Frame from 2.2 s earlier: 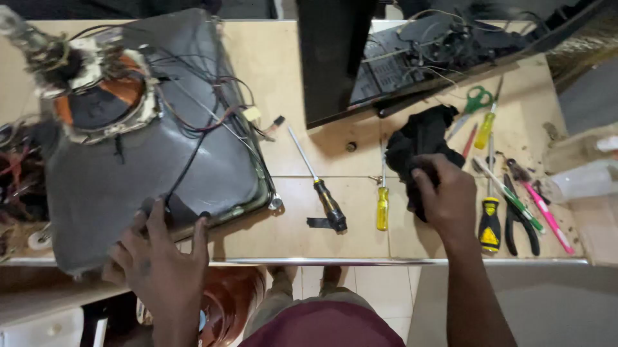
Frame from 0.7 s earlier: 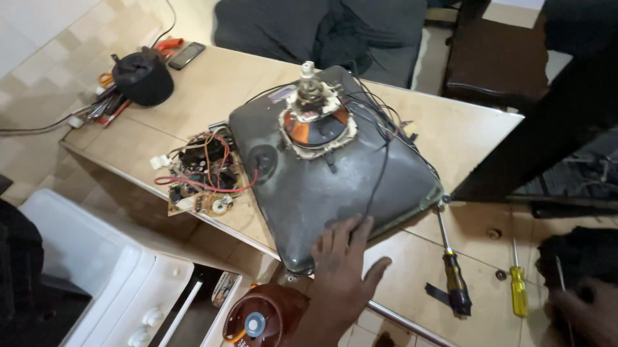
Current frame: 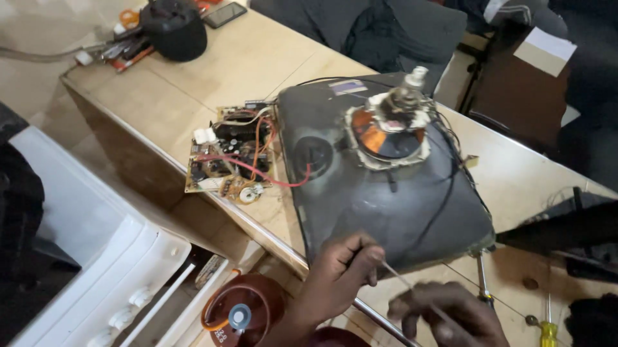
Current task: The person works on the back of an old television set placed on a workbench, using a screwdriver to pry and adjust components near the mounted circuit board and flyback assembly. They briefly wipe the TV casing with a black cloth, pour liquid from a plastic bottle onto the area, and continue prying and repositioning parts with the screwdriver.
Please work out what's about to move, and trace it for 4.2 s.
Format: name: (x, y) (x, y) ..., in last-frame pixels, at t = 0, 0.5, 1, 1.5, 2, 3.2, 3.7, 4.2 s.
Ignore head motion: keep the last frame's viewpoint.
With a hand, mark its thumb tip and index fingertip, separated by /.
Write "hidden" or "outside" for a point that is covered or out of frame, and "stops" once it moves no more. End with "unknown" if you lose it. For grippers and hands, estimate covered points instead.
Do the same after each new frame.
thin metal needle tool: (425, 301) (389, 191) (364, 171) (367, 165) (355, 172) (365, 173) stops
gray CRT picture tube: (381, 173) (347, 171) (369, 170) stops
left hand: (379, 253)/(380, 266) (339, 228)/(331, 193) (344, 144)/(338, 106) (352, 147)/(337, 110) (349, 150)/(327, 117) (351, 159)/(335, 122) (352, 158)/(335, 121) (348, 155)/(353, 128)
right hand: (444, 322)/(415, 304) (379, 187)/(383, 168) (360, 161)/(367, 156) (362, 153)/(367, 152) (355, 156)/(353, 154) (365, 159)/(362, 160) stops

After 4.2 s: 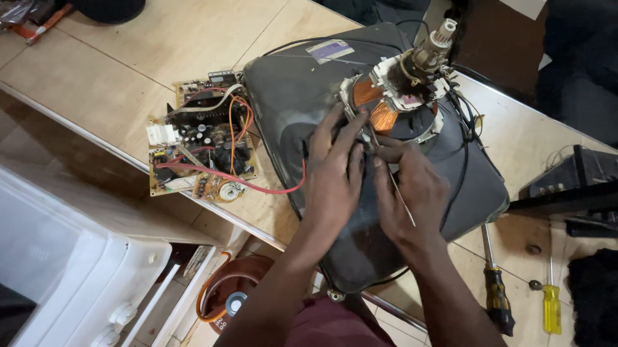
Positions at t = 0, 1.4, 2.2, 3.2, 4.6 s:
thin metal needle tool: (392, 177) (405, 197) (417, 200) (398, 204) (427, 204)
left hand: (359, 147)/(365, 114) (372, 163)/(347, 113) (374, 160)/(350, 111) (376, 159)/(352, 112) (378, 158)/(359, 113)
right hand: (380, 156)/(380, 154) (386, 188)/(396, 181) (398, 178)/(400, 164) (382, 180)/(387, 187) (406, 181)/(411, 180)

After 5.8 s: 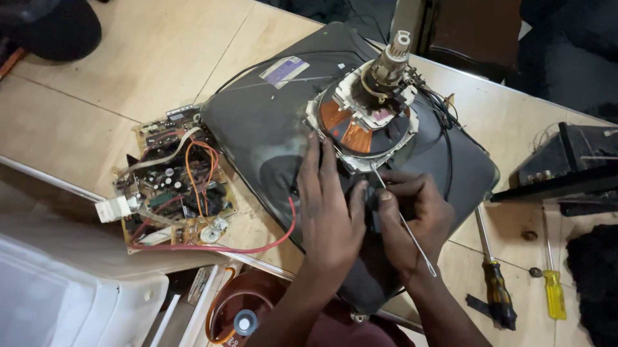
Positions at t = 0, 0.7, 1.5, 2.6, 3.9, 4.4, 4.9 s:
right hand: (386, 190)/(392, 195) (380, 192)/(386, 198) (383, 194)/(388, 193) (381, 206)/(386, 201) (376, 206)/(382, 204) (380, 202)/(384, 201) (373, 204)/(376, 197)

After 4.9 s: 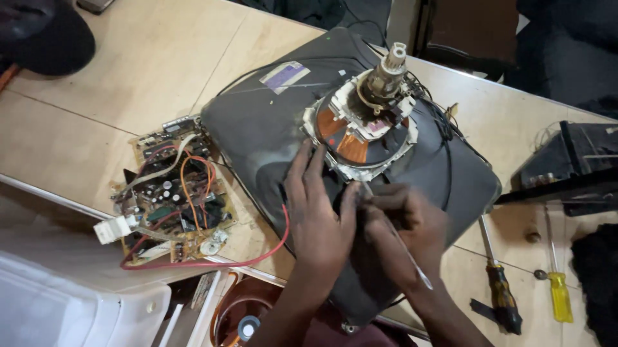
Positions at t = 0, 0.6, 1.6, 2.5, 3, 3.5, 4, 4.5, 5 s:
right hand: (371, 216)/(374, 209) (384, 211)/(386, 209) (371, 215)/(379, 216) (371, 214)/(380, 212) (365, 212)/(380, 218) (367, 218)/(381, 219) (369, 213)/(380, 217) stops

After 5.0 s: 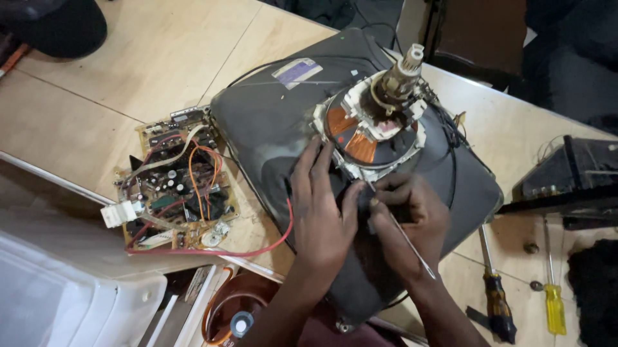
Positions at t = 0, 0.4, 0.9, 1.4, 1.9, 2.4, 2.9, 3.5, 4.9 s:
thin metal needle tool: (401, 229) (403, 231) (409, 227) (402, 232) (400, 229) (394, 235) (403, 230) (399, 233) (386, 232)

